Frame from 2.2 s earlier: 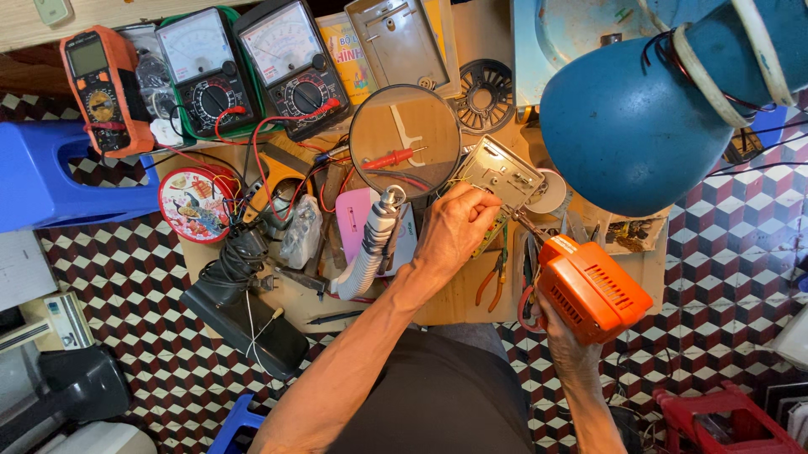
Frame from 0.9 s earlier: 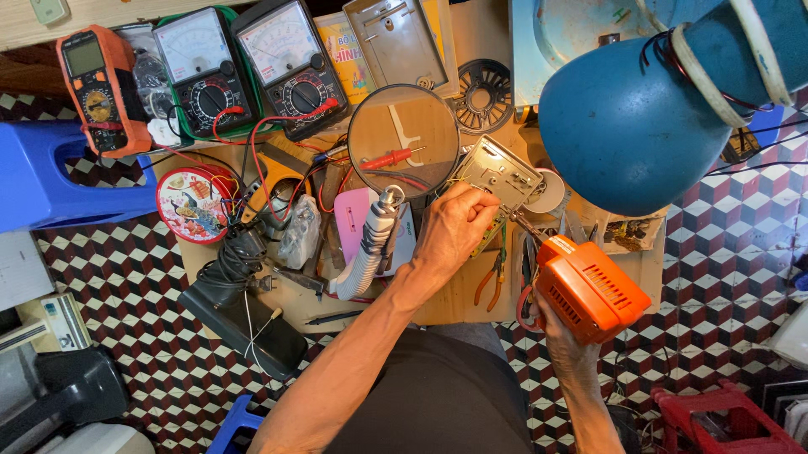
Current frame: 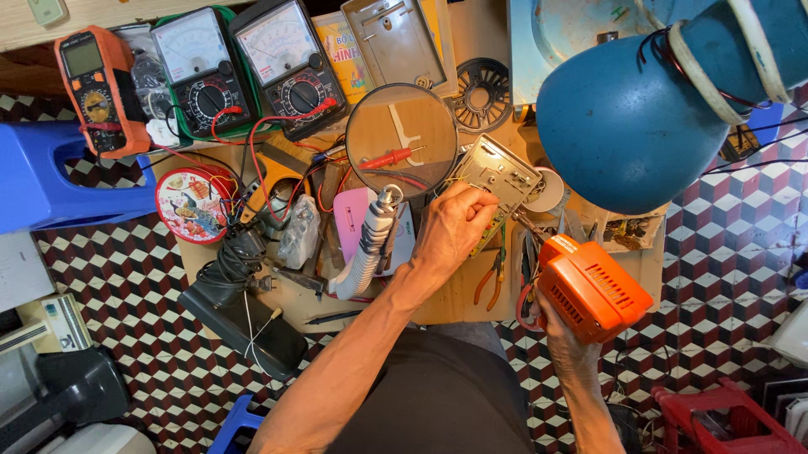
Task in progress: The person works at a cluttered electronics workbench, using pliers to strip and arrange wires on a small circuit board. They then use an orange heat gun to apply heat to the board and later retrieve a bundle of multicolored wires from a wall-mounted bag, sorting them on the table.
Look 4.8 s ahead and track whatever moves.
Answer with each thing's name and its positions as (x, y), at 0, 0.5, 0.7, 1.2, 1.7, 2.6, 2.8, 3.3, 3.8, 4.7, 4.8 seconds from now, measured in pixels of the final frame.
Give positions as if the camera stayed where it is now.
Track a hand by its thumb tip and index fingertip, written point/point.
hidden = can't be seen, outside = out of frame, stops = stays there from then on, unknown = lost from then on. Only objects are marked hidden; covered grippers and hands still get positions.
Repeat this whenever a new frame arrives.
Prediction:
orange soldering gun: (592, 289) (597, 292) (618, 299) (701, 263) (691, 250) (688, 252) (702, 272) (655, 307) (600, 291) (589, 287) (587, 285)
right hand: (538, 300)/(530, 285) (542, 298)/(543, 288) (561, 295)/(561, 284) (652, 255)/(653, 259) (646, 246)/(649, 248) (642, 248)/(647, 249) (650, 262)/(661, 254) (599, 297)/(604, 283) (544, 291)/(536, 287) (534, 291)/(530, 285) (533, 290)/(531, 287)

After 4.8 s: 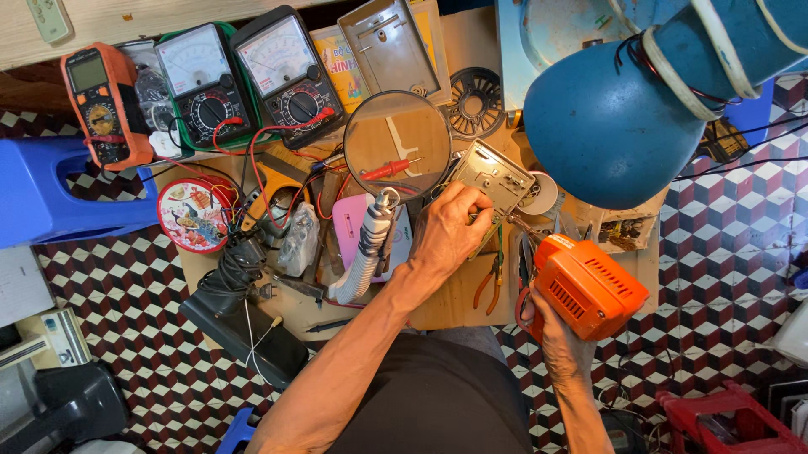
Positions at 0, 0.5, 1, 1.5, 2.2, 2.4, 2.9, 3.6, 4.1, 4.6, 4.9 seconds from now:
orange soldering gun: (587, 286) (586, 285) (587, 286) (587, 287) (588, 287) (588, 287) (590, 286) (595, 290) (617, 312) (653, 332) (620, 284)
left hand: (487, 211)/(484, 207) (487, 210)/(484, 208) (487, 211)/(484, 207) (487, 213)/(484, 209) (487, 213)/(485, 210) (486, 214)/(485, 211) (487, 213)/(485, 210) (487, 214)/(486, 210) (485, 213)/(484, 208) (493, 224)/(489, 214) (492, 231)/(488, 203)
right hand: (534, 292)/(532, 290) (532, 293)/(531, 291) (532, 291)/(529, 291) (532, 294)/(532, 296) (533, 291)/(530, 292) (533, 290)/(532, 293) (534, 288)/(534, 290) (540, 296)/(540, 287) (564, 306)/(563, 298) (660, 338)/(697, 353) (626, 290)/(666, 295)

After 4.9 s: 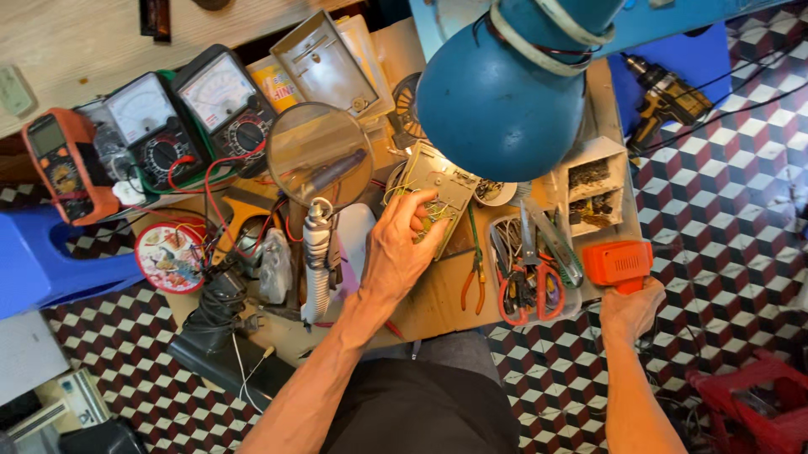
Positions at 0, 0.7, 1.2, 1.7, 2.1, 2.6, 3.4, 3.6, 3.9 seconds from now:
orange soldering gun: (617, 264) (632, 256) (632, 256) (632, 256) (635, 261) (629, 254) (707, 305) (690, 338) (676, 348)
left hand: (442, 223)/(433, 194) (433, 349)/(435, 331) (468, 253)/(460, 238) (481, 241)/(472, 233) (501, 312)/(498, 311) (470, 314)/(467, 305) (478, 273)/(473, 259) (487, 280)/(482, 264) (500, 285)/(497, 270)
right hand: (609, 266)/(651, 265) (575, 386)/(601, 374) (568, 277)/(570, 263) (599, 261)/(593, 265) (676, 322)/(721, 313) (640, 297)/(686, 276) (672, 318)/(671, 293) (662, 325)/(679, 297) (665, 327)/(707, 290)

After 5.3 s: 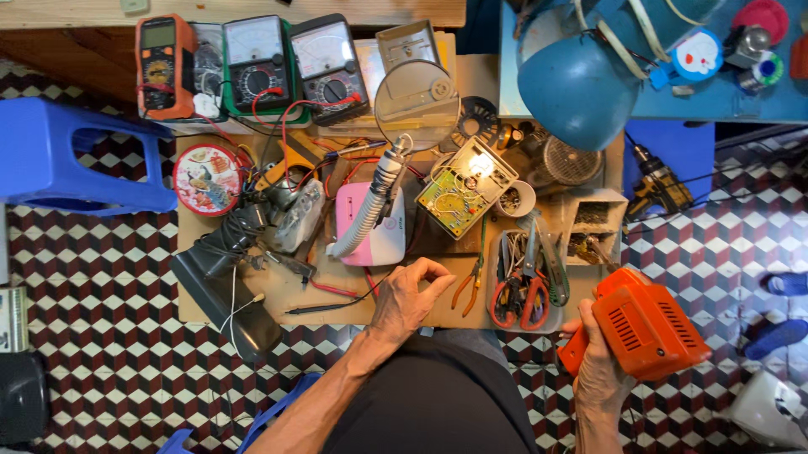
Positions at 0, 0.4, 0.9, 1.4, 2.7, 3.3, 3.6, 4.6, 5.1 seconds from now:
orange soldering gun: (644, 325) (702, 410) (775, 353) outside outside outside (747, 353) (568, 311) (561, 300)
small blue solder spool: (761, 73) (761, 73) (761, 73) (761, 73) outside (529, 266) (517, 268) (482, 274) (480, 270)
left hand: (448, 282)/(441, 277) (459, 298)/(457, 294) (614, 263)/(604, 258) outside outside (557, 278)/(546, 272) (510, 274)/(506, 269) (485, 262)/(485, 262) (477, 263)/(478, 263)
right hand: (584, 308)/(604, 295) (650, 368)/(709, 360) (742, 309)/(784, 300) outside outside (788, 321)/(791, 301) (688, 332)/(693, 314) (526, 319)/(526, 317) (519, 306)/(520, 300)

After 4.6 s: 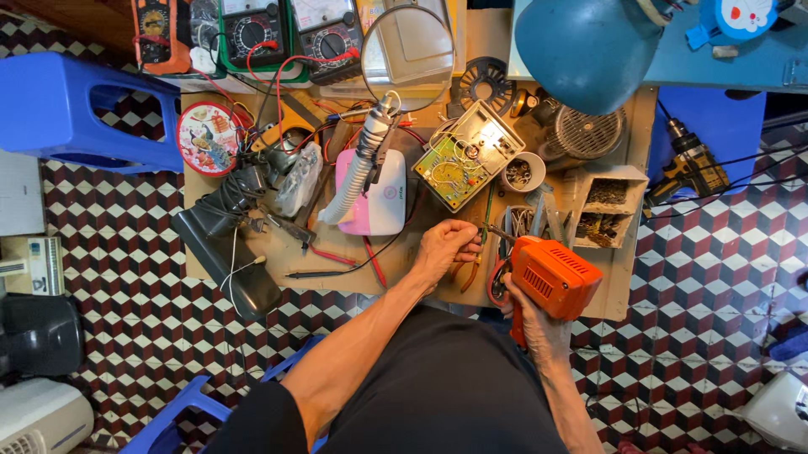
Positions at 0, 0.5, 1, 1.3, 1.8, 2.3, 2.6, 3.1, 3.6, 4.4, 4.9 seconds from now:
orange soldering gun: (553, 277) (548, 266) (553, 265) (554, 266) (554, 265) (555, 265) (554, 265) (687, 275) (685, 236) (687, 237) (640, 231)
small blue solder spool: (476, 238) (475, 236) (477, 236) (477, 237) (477, 236) (476, 239) (475, 239) (468, 239) (456, 242) stops
left hand: (475, 224)/(477, 226) (468, 225)/(470, 226) (469, 222)/(470, 225) (470, 224)/(471, 226) (471, 224)/(471, 227) (472, 223)/(472, 226) (472, 221)/(473, 225) (465, 230)/(464, 225) (458, 273)/(449, 262) (462, 281)/(457, 272) (415, 207)/(415, 199)
right hand: (509, 282)/(511, 281) (504, 270)/(507, 265) (509, 271)/(510, 268) (510, 272)/(508, 272) (511, 271)/(510, 271) (512, 270)/(511, 273) (510, 273)/(512, 272) (633, 261)/(638, 258) (641, 236)/(641, 241) (644, 237)/(646, 243) (597, 223)/(609, 232)

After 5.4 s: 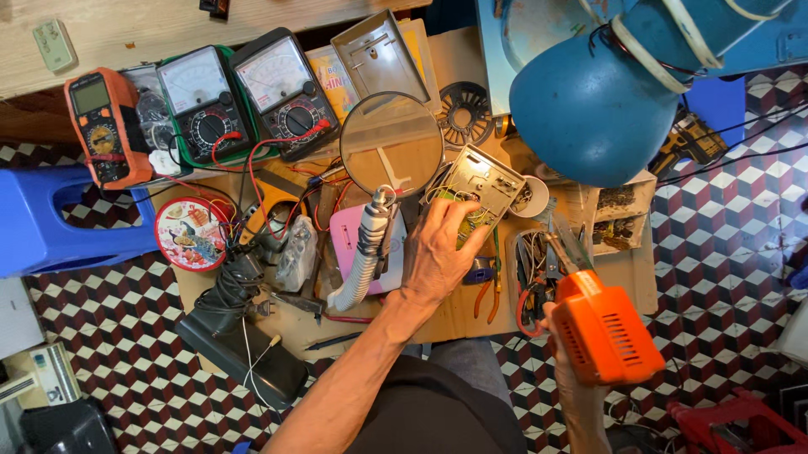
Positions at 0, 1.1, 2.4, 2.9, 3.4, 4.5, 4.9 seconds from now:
orange soldering gun: (603, 330) (583, 294) (574, 287) stops
left hand: (484, 228)/(475, 205) (491, 210)/(487, 202) stops
right hand: (549, 317)/(567, 300) (534, 295)/(554, 267) (523, 289)/(541, 264) (521, 287)/(542, 262) (522, 285)/(541, 259) (526, 289)/(542, 267) (527, 292)/(547, 265)

